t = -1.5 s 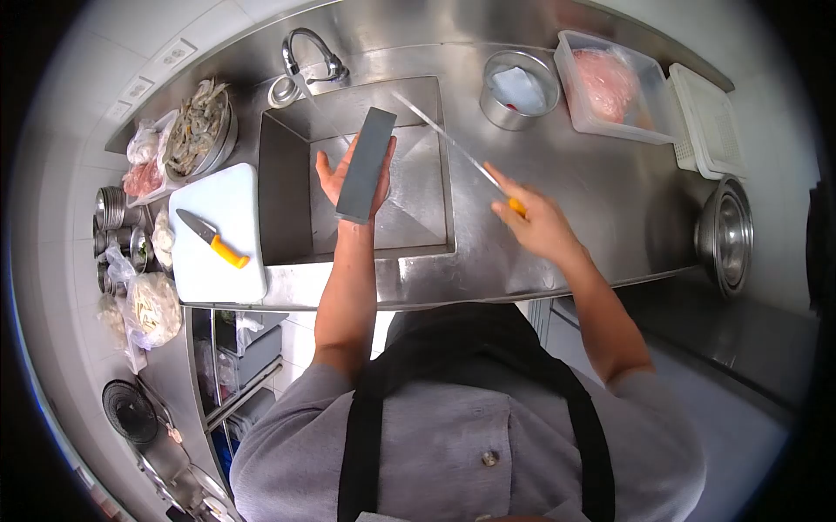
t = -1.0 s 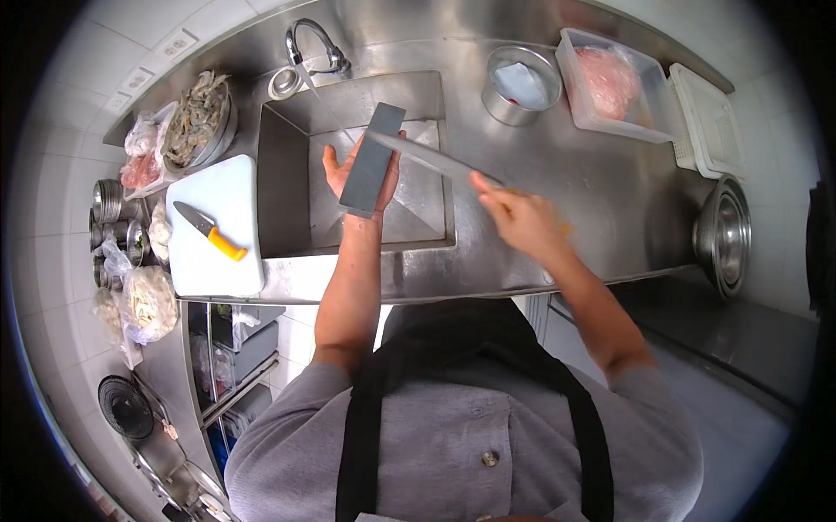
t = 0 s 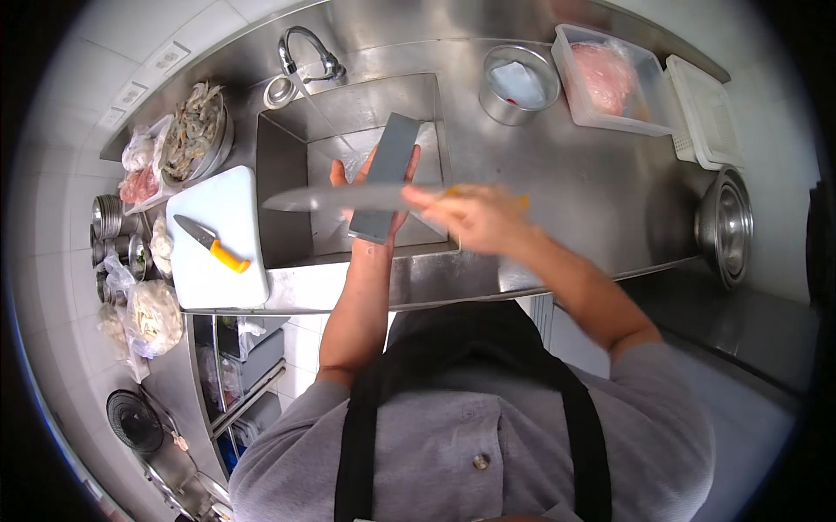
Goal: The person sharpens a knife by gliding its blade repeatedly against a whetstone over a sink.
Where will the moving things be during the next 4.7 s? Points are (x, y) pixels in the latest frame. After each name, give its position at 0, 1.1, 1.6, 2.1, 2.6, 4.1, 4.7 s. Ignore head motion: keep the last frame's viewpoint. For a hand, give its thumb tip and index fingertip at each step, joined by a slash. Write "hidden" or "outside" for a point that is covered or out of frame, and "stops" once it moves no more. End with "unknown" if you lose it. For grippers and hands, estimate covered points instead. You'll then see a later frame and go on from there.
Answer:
gray rectangular whetstone: (385, 176) (387, 171) (372, 169) (377, 166) (390, 177) (377, 161) (380, 161)
long chef's knife with yellow handle: (396, 197) (396, 203) (426, 186) (473, 174) (490, 158) (452, 138) (421, 169)
left hand: (335, 163)/(391, 136) (336, 155)/(394, 130) (324, 159)/(376, 131) (334, 154)/(382, 125) (347, 153)/(402, 127) (331, 149)/(380, 118) (337, 146)/(384, 119)
right hand: (429, 214)/(417, 201) (434, 207)/(416, 186) (466, 205)/(455, 188) (495, 201)/(485, 180) (504, 173)/(493, 154) (458, 130)/(463, 167) (420, 159)/(437, 192)

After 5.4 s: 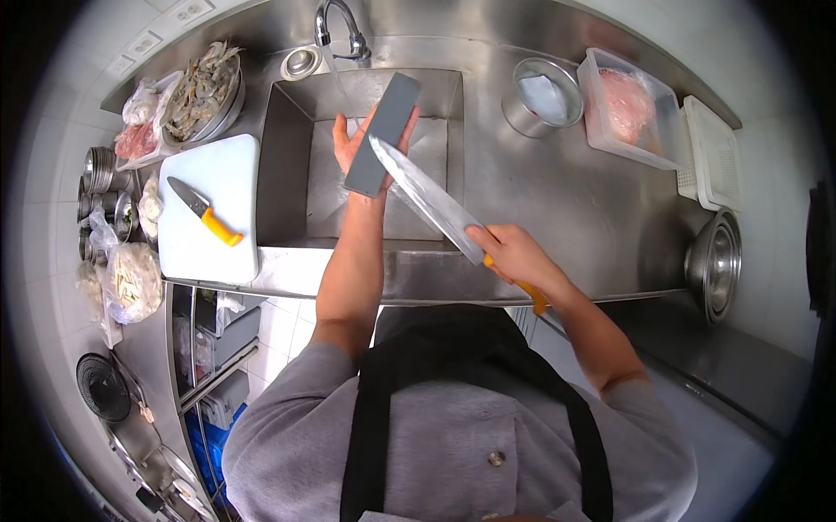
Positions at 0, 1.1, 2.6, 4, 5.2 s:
gray rectangular whetstone: (383, 133) (349, 120) (393, 143) (431, 172) (395, 165)
long chef's knife with yellow handle: (456, 224) (371, 99) (468, 184) (408, 188) (460, 200)
left hand: (338, 115)/(393, 92) (319, 115)/(347, 92) (345, 132)/(400, 106) (379, 148)/(443, 138) (346, 149)/(404, 128)
right hand: (470, 229)/(483, 259) (371, 92)/(387, 120) (490, 201)/(481, 182) (459, 188)/(445, 166) (489, 220)/(475, 198)

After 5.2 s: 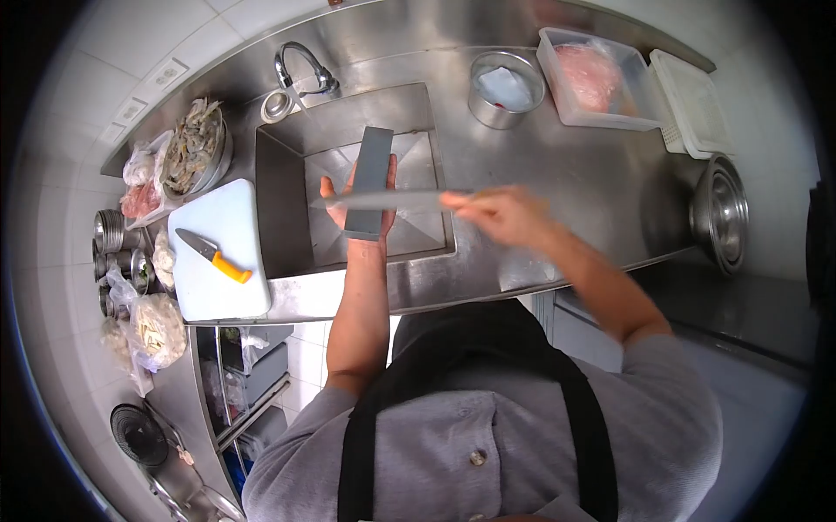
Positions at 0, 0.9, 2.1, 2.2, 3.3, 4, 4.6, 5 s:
gray rectangular whetstone: (370, 181) (368, 180) (393, 188) (394, 186) (365, 179) (364, 180) (376, 183) (390, 190)
long chef's knife with yellow handle: (431, 200) (474, 160) (409, 151) (386, 165) (464, 160) (436, 194) (413, 206) (405, 201)
left hand: (323, 175)/(371, 146) (319, 174)/(370, 145) (346, 174)/(396, 150) (346, 173)/(394, 152) (319, 175)/(365, 145) (319, 175)/(364, 147) (328, 176)/(377, 152) (345, 179)/(393, 156)
right hand: (462, 213)/(445, 196) (480, 184)/(470, 169) (429, 168)/(417, 155) (411, 189)/(397, 176) (481, 177)/(477, 170) (462, 213)/(448, 198) (452, 213)/(439, 199) (435, 201)/(419, 189)

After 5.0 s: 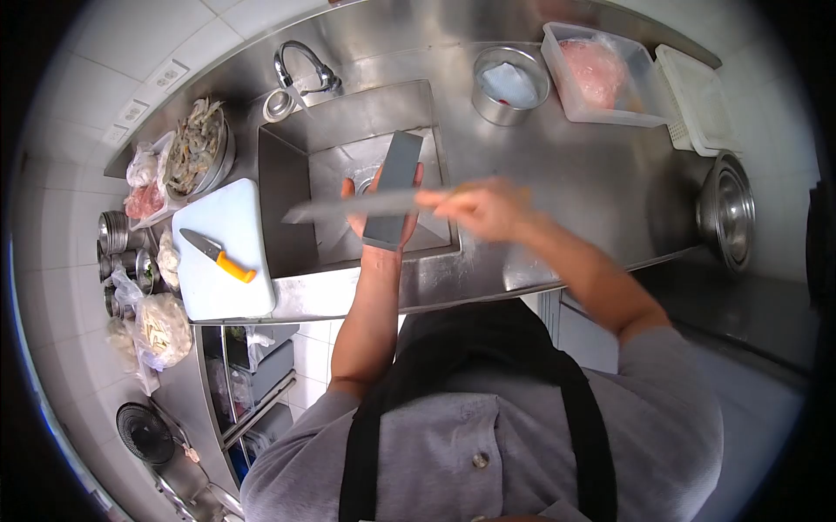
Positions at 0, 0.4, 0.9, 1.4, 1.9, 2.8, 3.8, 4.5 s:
gray rectangular whetstone: (393, 189) (399, 188) (372, 175) (349, 139) (369, 142) (366, 140) (362, 140) (374, 166)
long chef's knife with yellow handle: (408, 201) (403, 164) (393, 200) (464, 212) (440, 209) (454, 227) (455, 236) (430, 111)
left hand: (348, 179)/(396, 155) (352, 176)/(397, 156) (328, 168)/(373, 143) (294, 138)/(350, 102) (312, 134)/(368, 99) (314, 138)/(362, 100) (313, 140)/(359, 106) (328, 164)/(370, 129)
right hand: (438, 201)/(423, 189) (431, 183)/(420, 170) (427, 212)/(413, 193) (488, 230)/(494, 249) (459, 223)/(475, 244) (472, 238)/(491, 255) (474, 244)/(493, 261) (430, 105)/(433, 138)

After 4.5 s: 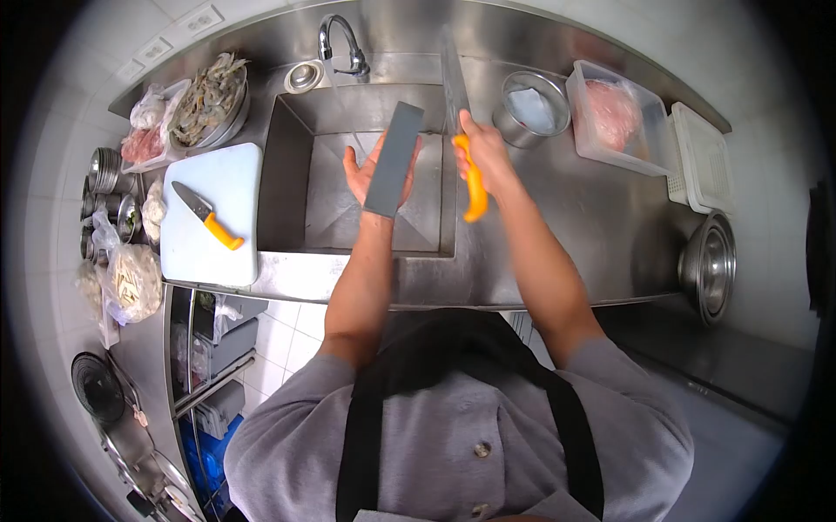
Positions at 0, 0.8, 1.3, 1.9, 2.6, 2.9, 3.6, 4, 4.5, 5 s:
gray rectangular whetstone: (393, 158) (416, 166) (384, 137) (389, 148) (395, 146) (409, 161) (413, 156) (381, 139) (410, 164) (338, 116)
long chef's knife with yellow handle: (460, 117) (451, 133) (468, 239) (464, 227) (448, 210) (455, 127) (441, 127) (457, 217) (441, 129) (443, 164)
left hand: (348, 145)/(398, 121) (372, 148)/(428, 130) (337, 127)/(388, 103) (343, 137)/(390, 112) (349, 132)/(400, 110) (358, 141)/(416, 120) (368, 139)/(423, 119) (335, 132)/(384, 104) (362, 150)/(414, 129) (302, 116)/(334, 90)
right hand: (462, 111)/(457, 143) (450, 124)/(452, 155) (480, 240)/(502, 270) (475, 231)/(498, 262) (459, 214)/(471, 248) (459, 114)/(457, 152) (442, 112)/(447, 146) (466, 224)/(489, 254) (441, 112)/(447, 148) (450, 163)/(462, 197)

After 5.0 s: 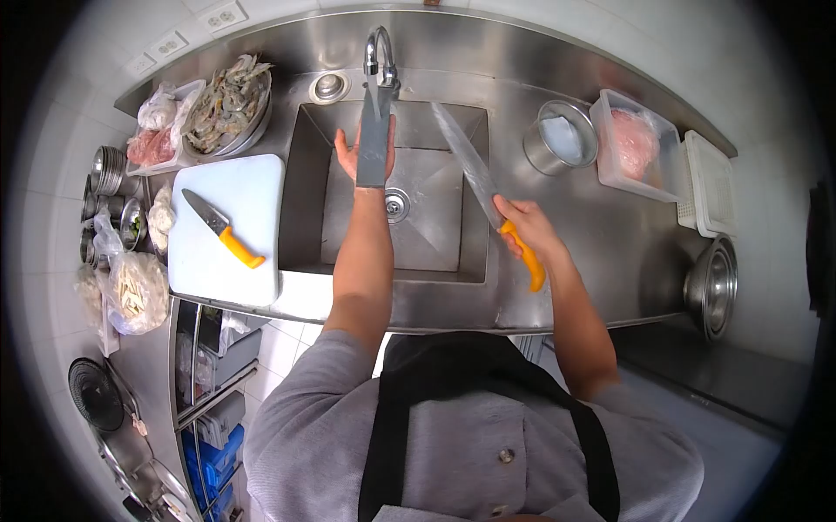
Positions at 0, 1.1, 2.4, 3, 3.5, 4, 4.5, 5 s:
gray rectangular whetstone: (374, 134) (388, 146) (477, 194) (489, 210) (474, 205) (446, 207) (432, 215) (430, 210)
long chef's knife with yellow handle: (487, 194) (461, 149) (481, 221) (505, 242) (519, 221) (543, 216) (535, 217) (429, 228)
left hand: (336, 131)/(371, 106) (341, 141)/(385, 117) (429, 178)/(486, 163) (443, 193)/(498, 180) (423, 188)/(483, 174) (398, 198)/(448, 175) (385, 206)/(438, 184) (385, 191)/(438, 184)
right hand: (496, 195)/(504, 227) (476, 165)/(469, 153) (514, 229)/(498, 212) (528, 257)/(515, 234) (545, 241)/(536, 222) (553, 232)/(545, 214) (543, 232)/(534, 212) (461, 232)/(451, 213)

